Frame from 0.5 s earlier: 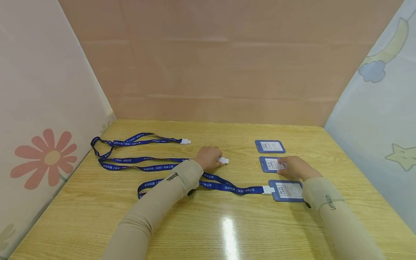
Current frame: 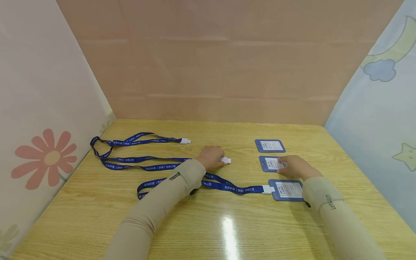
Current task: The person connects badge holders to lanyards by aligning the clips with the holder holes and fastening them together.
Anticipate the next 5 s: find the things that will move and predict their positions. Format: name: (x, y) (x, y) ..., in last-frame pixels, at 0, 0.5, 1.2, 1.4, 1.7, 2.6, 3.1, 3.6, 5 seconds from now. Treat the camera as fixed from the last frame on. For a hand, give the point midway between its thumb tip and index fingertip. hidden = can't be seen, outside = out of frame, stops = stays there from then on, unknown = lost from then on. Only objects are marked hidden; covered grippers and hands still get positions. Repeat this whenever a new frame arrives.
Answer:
blue lanyard with white clip: (159, 160) (163, 159) (168, 159) (170, 159) (173, 159) (178, 159) (181, 159) (184, 159) (189, 160)
left hand: (226, 165) (230, 166) (235, 167) (237, 167) (239, 168) (244, 168) (247, 168) (251, 168) (257, 167)

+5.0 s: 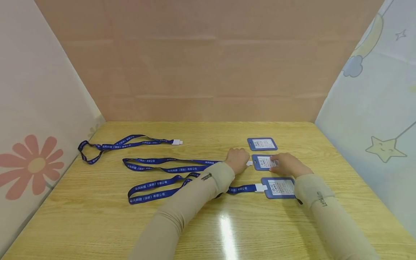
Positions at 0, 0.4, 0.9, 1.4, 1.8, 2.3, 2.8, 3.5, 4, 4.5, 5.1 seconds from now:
left hand: (250, 165) (251, 164) (252, 164) (252, 164) (253, 164) (253, 165) (253, 165) (254, 165) (253, 167) (201, 145) unknown

